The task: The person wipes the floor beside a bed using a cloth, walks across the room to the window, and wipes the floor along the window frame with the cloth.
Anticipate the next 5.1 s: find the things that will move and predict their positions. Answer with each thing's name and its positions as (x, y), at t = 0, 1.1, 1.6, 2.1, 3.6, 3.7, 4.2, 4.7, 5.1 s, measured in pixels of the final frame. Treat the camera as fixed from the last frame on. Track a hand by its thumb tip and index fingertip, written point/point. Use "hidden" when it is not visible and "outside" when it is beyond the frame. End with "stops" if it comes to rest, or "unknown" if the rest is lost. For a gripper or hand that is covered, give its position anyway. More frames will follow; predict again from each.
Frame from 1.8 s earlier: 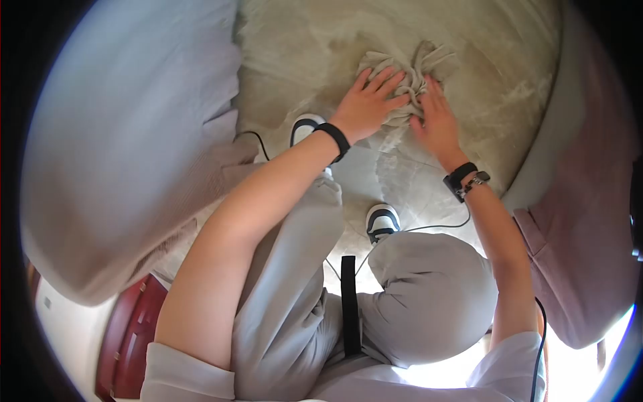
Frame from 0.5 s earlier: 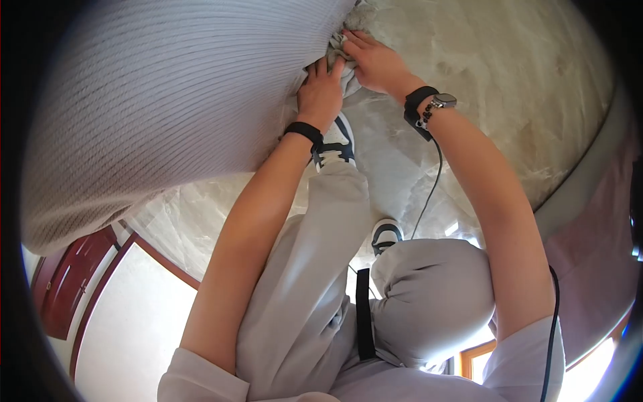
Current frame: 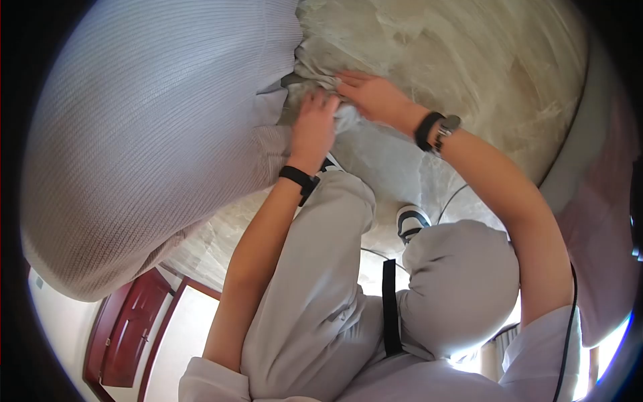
light grey cleaning cloth: (320, 80) (323, 39) (518, 131) (532, 146) (345, 98) (304, 97) (387, 83) (525, 152) (502, 116)
left hand: (330, 117)/(335, 101) (304, 72)/(319, 53) (501, 135)/(512, 142) (518, 150)/(527, 155) (320, 120)/(336, 106) (293, 106)/(299, 95) (359, 85)/(375, 79) (506, 149)/(518, 156) (475, 110)/(490, 111)
right hand: (357, 99)/(342, 89) (352, 64)/(340, 52) (512, 163)/(518, 152) (526, 172)/(534, 160) (376, 121)/(366, 106) (337, 110)/(325, 98) (406, 103)/(400, 89) (520, 173)/(526, 164) (505, 134)/(513, 121)

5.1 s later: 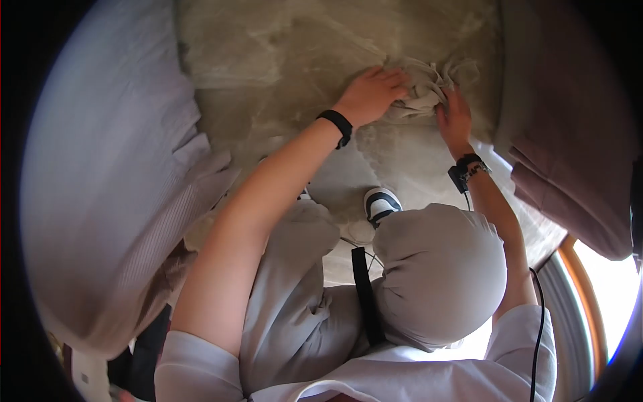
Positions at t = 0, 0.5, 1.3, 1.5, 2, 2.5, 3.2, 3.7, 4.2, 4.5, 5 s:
light grey cleaning cloth: (425, 86) (292, 116) (241, 114) (233, 80) (203, 257) outside (181, 389) outside hidden hidden hidden
left hand: (389, 96)/(407, 90) (269, 115)/(293, 86) (218, 123)/(216, 99) (209, 67)/(206, 49) (203, 289)/(170, 266) (207, 359)/(194, 354) outside/(191, 392) outside unknown
right hand: (439, 102)/(442, 85) (318, 115)/(287, 103) (407, 122)/(398, 106) (413, 126)/(403, 109) (421, 129)/(411, 110) (423, 139)/(414, 119) (484, 336)/(482, 317) outside outside outside (540, 378)/(542, 374)

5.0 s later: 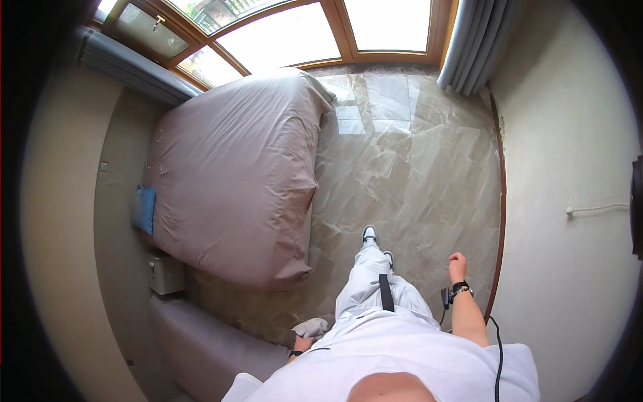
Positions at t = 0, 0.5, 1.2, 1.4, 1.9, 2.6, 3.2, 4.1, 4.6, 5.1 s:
light grey cleaning cloth: (311, 328) (342, 198) (348, 96) (339, 90) (292, 52) (239, 49) (197, 71) (196, 72) (205, 83) (215, 77)
left hand: (317, 339)/(305, 332) (344, 205)/(326, 204) (355, 95)/(338, 105) (345, 86)/(330, 99) (297, 49)/(286, 60) (242, 45)/(237, 55) (198, 68)/(196, 76) (193, 72)/(191, 76) (206, 84)/(204, 87) (214, 80)/(212, 82)
right hand: (455, 261)/(450, 258) (494, 174)/(490, 169) (437, 40)/(434, 41) (398, 28)/(396, 30) (334, 12)/(333, 14) (269, 19)/(270, 22) (221, 45)/(223, 47) (200, 68)/(203, 69) (203, 82)/(206, 83) (214, 77)/(216, 79)

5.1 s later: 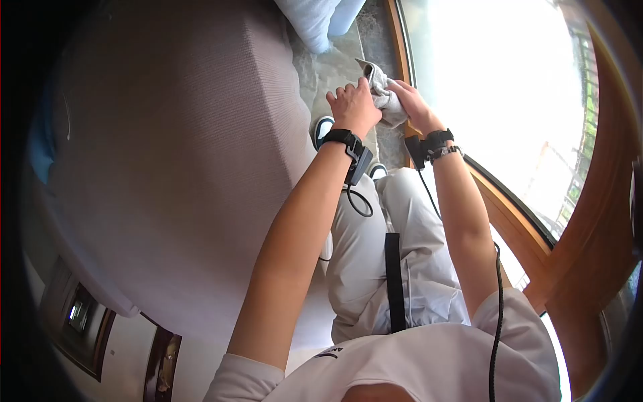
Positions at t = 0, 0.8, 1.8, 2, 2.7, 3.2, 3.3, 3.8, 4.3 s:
light grey cleaning cloth: (384, 95) (379, 94) (380, 84) (376, 75) (365, 41) (352, 43) (350, 43) (337, 45) (343, 73)
left hand: (370, 110)/(362, 90) (361, 99)/(365, 81) (364, 88)/(369, 70) (358, 81)/(358, 63) (358, 46)/(357, 34) (337, 2)/outside (335, 1)/outside (332, 56)/(331, 42) (348, 87)/(347, 73)
right hand: (388, 86)/(381, 86) (386, 89)/(386, 96) (389, 83)/(395, 83) (384, 74)/(389, 72) (380, 58)/(380, 42) (396, 58)/(397, 43) (397, 59)/(398, 43) (394, 58)/(393, 44) (392, 70)/(391, 55)

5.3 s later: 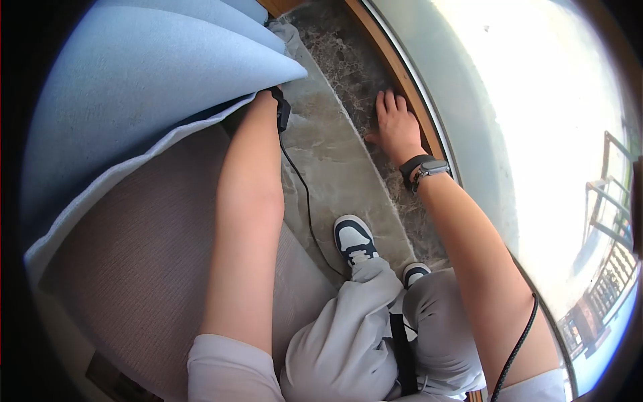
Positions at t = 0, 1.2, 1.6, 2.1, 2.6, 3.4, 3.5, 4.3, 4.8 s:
light grey cleaning cloth: (285, 36) (328, 96) (333, 93) (307, 34) (352, 85) (342, 58) (354, 88) (333, 88) (377, 189)
left hand: (285, 45)/(270, 36) (316, 113)/(318, 90) (318, 95)/(318, 75) (308, 19)/(302, 7) (341, 100)/(347, 78) (345, 61)/(356, 44) (357, 92)/(370, 76) (323, 98)/(328, 77) (379, 198)/(395, 186)
right hand: (372, 139)/(382, 93) (370, 140)/(381, 92) (371, 146)/(383, 102) (368, 133)/(379, 91) (373, 141)/(382, 93) (374, 137)/(381, 90) (375, 138)/(380, 101) (396, 153)/(386, 127) (395, 147)/(387, 127)

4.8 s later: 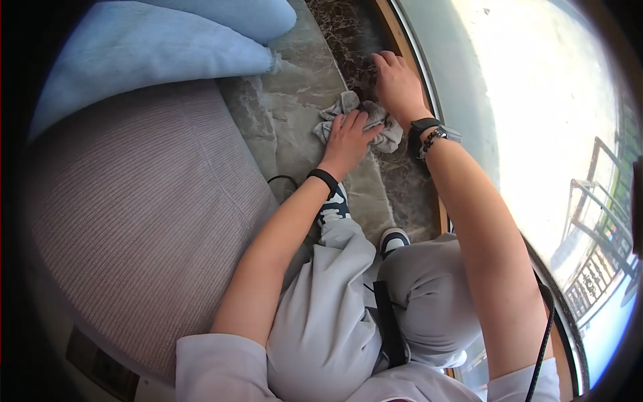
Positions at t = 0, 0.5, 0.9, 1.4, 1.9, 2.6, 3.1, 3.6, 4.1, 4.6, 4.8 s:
light grey cleaning cloth: (360, 122) (314, 44) (347, 140) (285, 110) (309, 102) (282, 110) (265, 115) (276, 151) stops
left hand: (361, 133)/(379, 121) (318, 42)/(314, 28) (353, 149)/(370, 138) (267, 115)/(277, 99) (300, 108)/(298, 90) (258, 67)/(239, 59) (282, 133)/(268, 112) (296, 166)/(285, 146) stops
right hand: (381, 77)/(375, 56) (378, 81)/(367, 64) (370, 101)/(364, 90) (373, 77)/(377, 82) (363, 75)/(368, 77) (367, 88)/(362, 74) (377, 93)/(364, 71) (371, 106)/(367, 81) (373, 112)/(369, 97) outside unknown

